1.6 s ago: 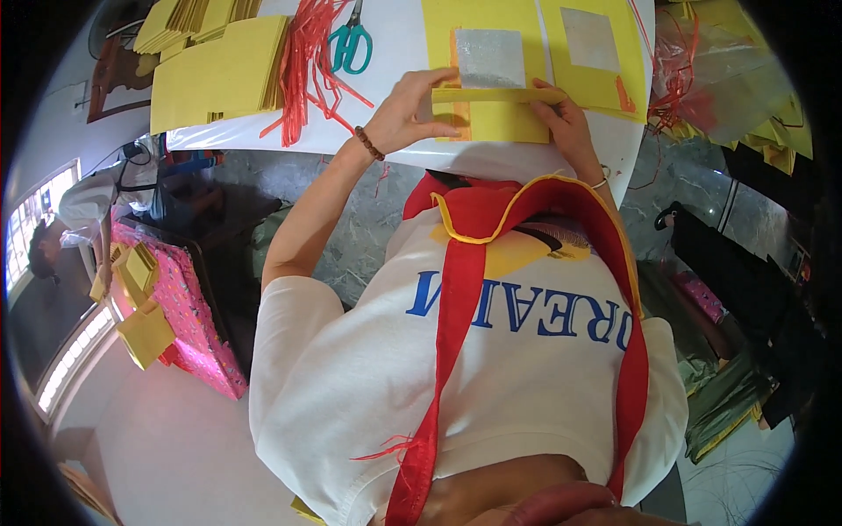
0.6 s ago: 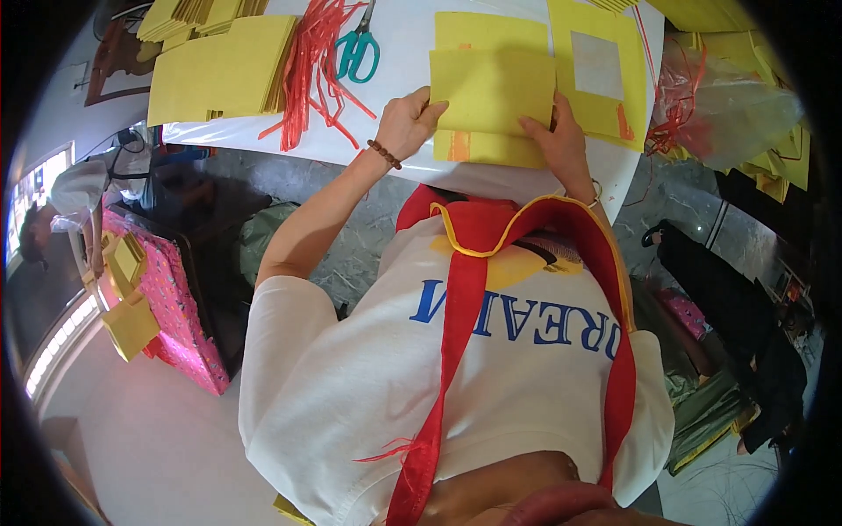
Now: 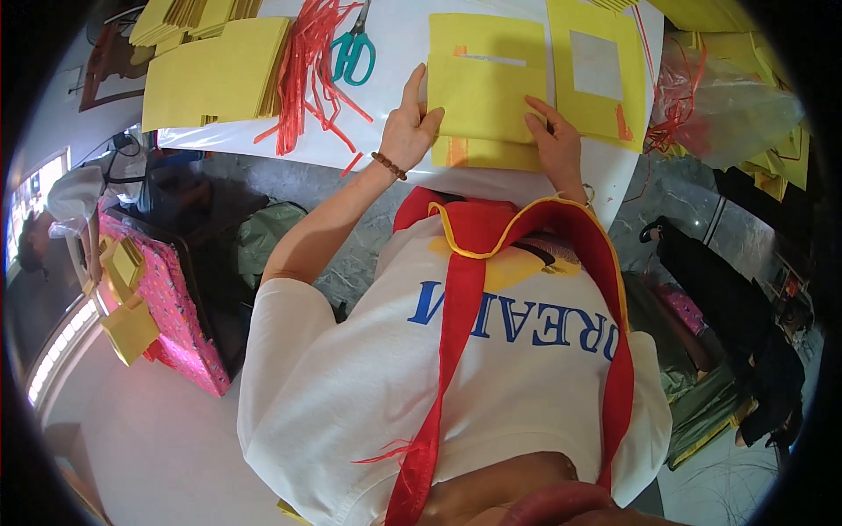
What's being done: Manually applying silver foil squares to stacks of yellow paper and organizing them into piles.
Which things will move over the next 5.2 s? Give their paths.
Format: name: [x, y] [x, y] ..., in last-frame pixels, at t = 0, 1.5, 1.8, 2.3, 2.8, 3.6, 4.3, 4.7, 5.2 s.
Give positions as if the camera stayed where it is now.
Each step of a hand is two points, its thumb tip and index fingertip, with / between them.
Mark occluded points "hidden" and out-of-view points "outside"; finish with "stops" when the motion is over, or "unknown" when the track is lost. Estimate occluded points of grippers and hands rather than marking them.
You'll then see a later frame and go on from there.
yellow paper bundle with silver foil: [487, 100] [486, 99] [485, 99] [484, 102] [489, 100] [486, 74] outside outside outside
left hand: [438, 112]/[416, 67] [435, 107]/[431, 112] [438, 105]/[424, 87] [507, 127]/[509, 89] [491, 125]/[501, 88] [468, 79]/[489, 56] outside outside outside
right hand: [527, 118]/[528, 100] [528, 118]/[539, 94] [528, 117]/[539, 95] [526, 120]/[535, 98] [483, 149]/[492, 111] [547, 149]/[565, 120] [500, 170]/[510, 138] [498, 168]/[511, 141] [510, 153]/[519, 138]

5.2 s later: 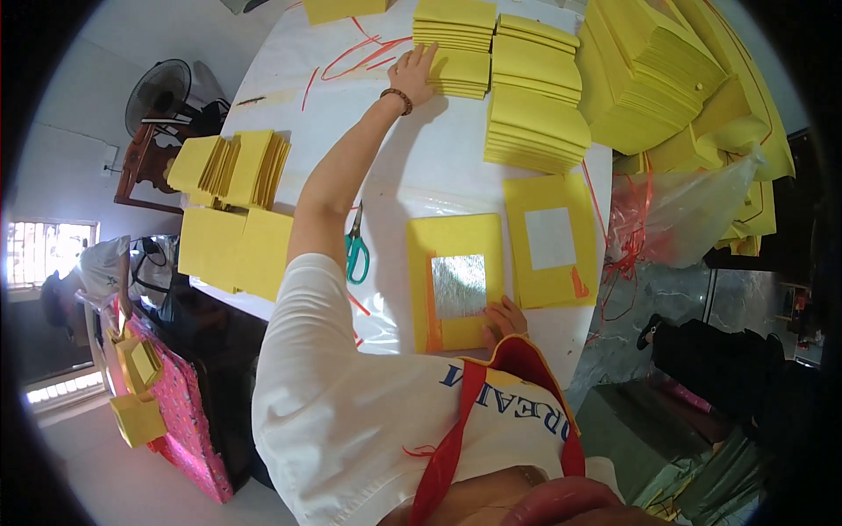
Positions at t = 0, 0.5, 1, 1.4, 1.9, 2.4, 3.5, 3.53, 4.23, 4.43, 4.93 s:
left hand: [428, 89]/[432, 50] [411, 287]/[423, 271] [434, 331]/[433, 324] [430, 318]/[431, 315] [430, 315]/[432, 311] [419, 310]/[433, 297] [421, 285]/[415, 287] [421, 284]/[415, 286] [472, 318]/[471, 284] [472, 321]/[472, 285] [456, 317]/[468, 293]
right hand: [483, 327]/[489, 314] [490, 316]/[490, 303] [505, 311]/[495, 301] [515, 311]/[495, 300] [492, 313]/[497, 295] [498, 309]/[505, 295] [489, 297]/[498, 276] [489, 296]/[498, 275] [486, 302]/[494, 281] [474, 329]/[481, 301] [473, 337]/[477, 305]

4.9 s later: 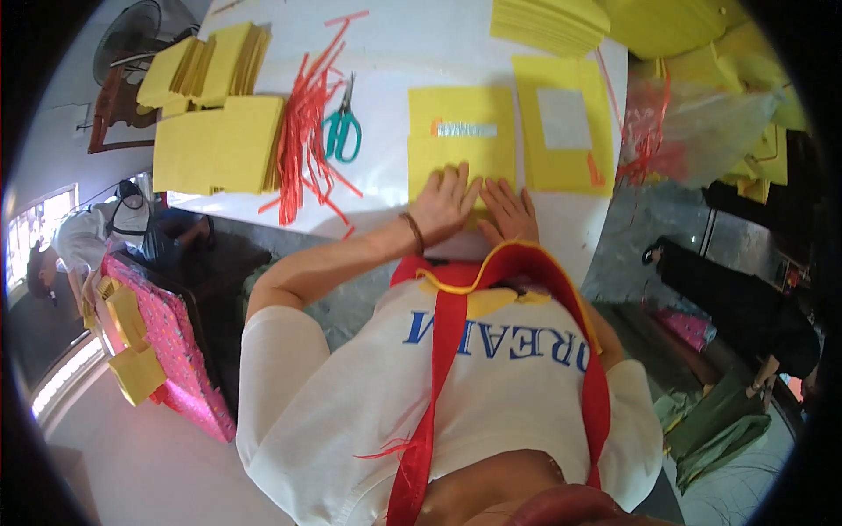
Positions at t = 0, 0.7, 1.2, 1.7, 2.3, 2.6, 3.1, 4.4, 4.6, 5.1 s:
yellow paper bundle with silver foil: [462, 168] outside outside outside hidden hidden hidden hidden hidden hidden
left hand: [460, 203]/[475, 176] outside outside outside [430, 163]/[444, 150] [440, 225]/[446, 203] [436, 192]/[437, 186] [437, 226]/[465, 203] [433, 229]/[461, 202] [433, 199]/[442, 189]
right hand: [479, 227]/[484, 191] [480, 211]/[486, 185] [481, 217]/[481, 195] [479, 217]/[481, 194] [481, 210]/[483, 192] [484, 198]/[484, 178] [529, 174]/[505, 163] [498, 184]/[506, 157] [498, 184]/[505, 157] [507, 190]/[512, 156]

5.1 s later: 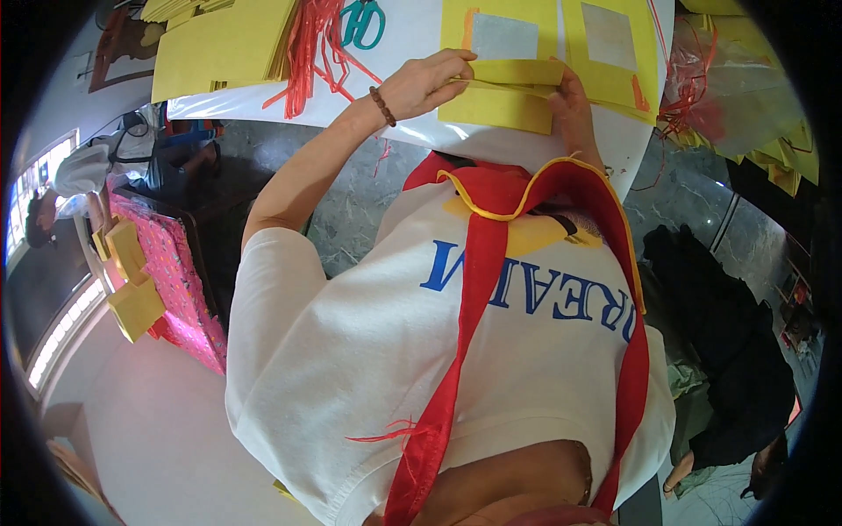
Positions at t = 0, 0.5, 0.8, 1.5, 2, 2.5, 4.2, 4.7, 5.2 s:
left hand: [460, 89]/[470, 79] [457, 113]/[477, 94] [453, 126]/[477, 97] [460, 93]/[451, 41] [450, 93]/[464, 46] [444, 88]/[468, 62] [457, 45]/[440, 47] [521, 76]/[523, 41] [512, 82]/[516, 49]
right hand: [543, 90]/[549, 60] [531, 94]/[533, 68] [537, 88]/[533, 68] [532, 89]/[544, 65] [521, 100]/[557, 59] [532, 99]/[536, 73] [534, 74]/[544, 58] [532, 74]/[544, 58] [498, 132]/[507, 91]

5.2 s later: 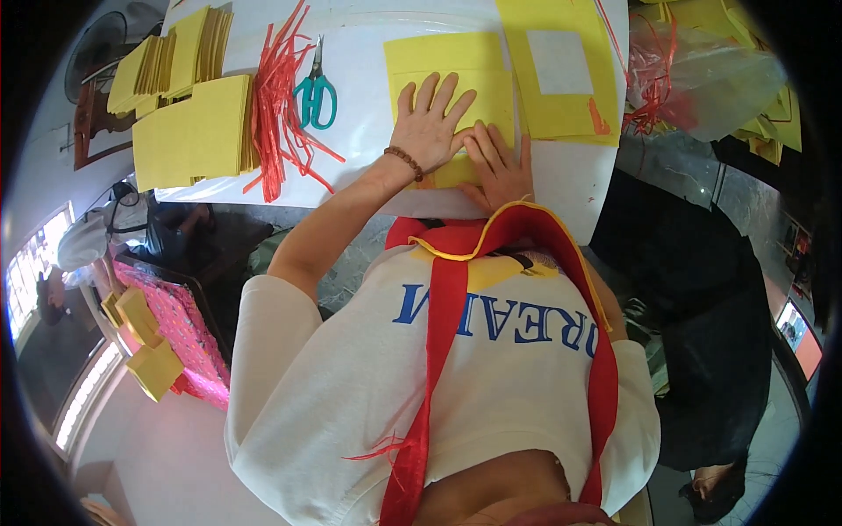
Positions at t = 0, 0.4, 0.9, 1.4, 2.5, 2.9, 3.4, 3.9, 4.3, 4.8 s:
yellow paper bundle with silver foil: [454, 110] [451, 103] [451, 102] outside outside outside hidden hidden hidden hidden
left hand: [470, 130]/[470, 95] [457, 152]/[468, 116] [450, 133]/[471, 107] outside outside outside [377, 107]/[371, 82] [418, 183]/[424, 160] [413, 161]/[414, 153] [406, 153]/[408, 151]
right hand: [464, 183]/[466, 143] [462, 177]/[469, 135] [503, 151]/[499, 125] unknown

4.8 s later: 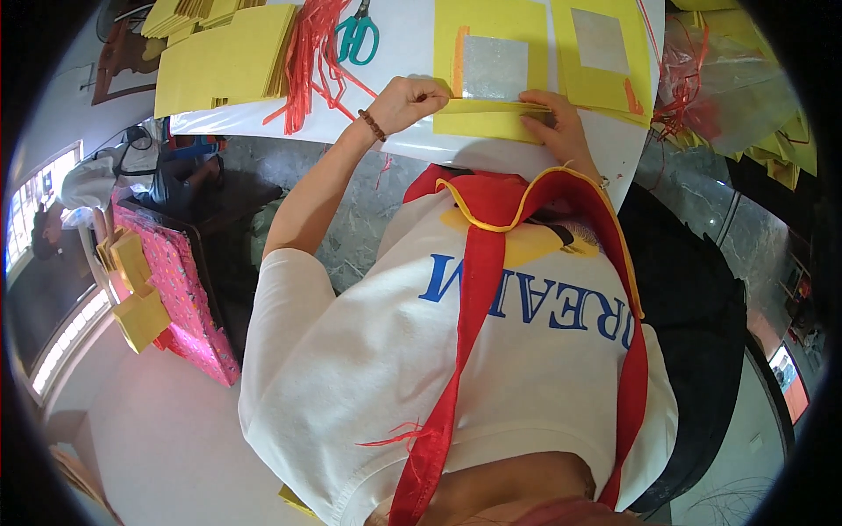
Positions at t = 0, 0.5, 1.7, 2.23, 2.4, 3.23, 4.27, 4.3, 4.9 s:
yellow paper bundle with silver foil: [492, 68] [491, 71] [493, 68] [493, 68] [492, 68] [493, 71] [488, 85] stops
left hand: [441, 103]/[443, 102] [442, 105]/[444, 102] [449, 101]/[453, 95] [447, 136]/[466, 112] [446, 136]/[464, 111] [445, 97]/[457, 68] [444, 97]/[434, 76] [445, 95]/[434, 73] [444, 86]/[421, 46]
right hand: [526, 120]/[526, 98] [527, 120]/[525, 99] [545, 101]/[537, 95] [531, 101]/[530, 96] [530, 104]/[528, 93] [533, 107]/[532, 95] [527, 114]/[530, 99] [528, 110]/[532, 94] [524, 105]/[532, 82]

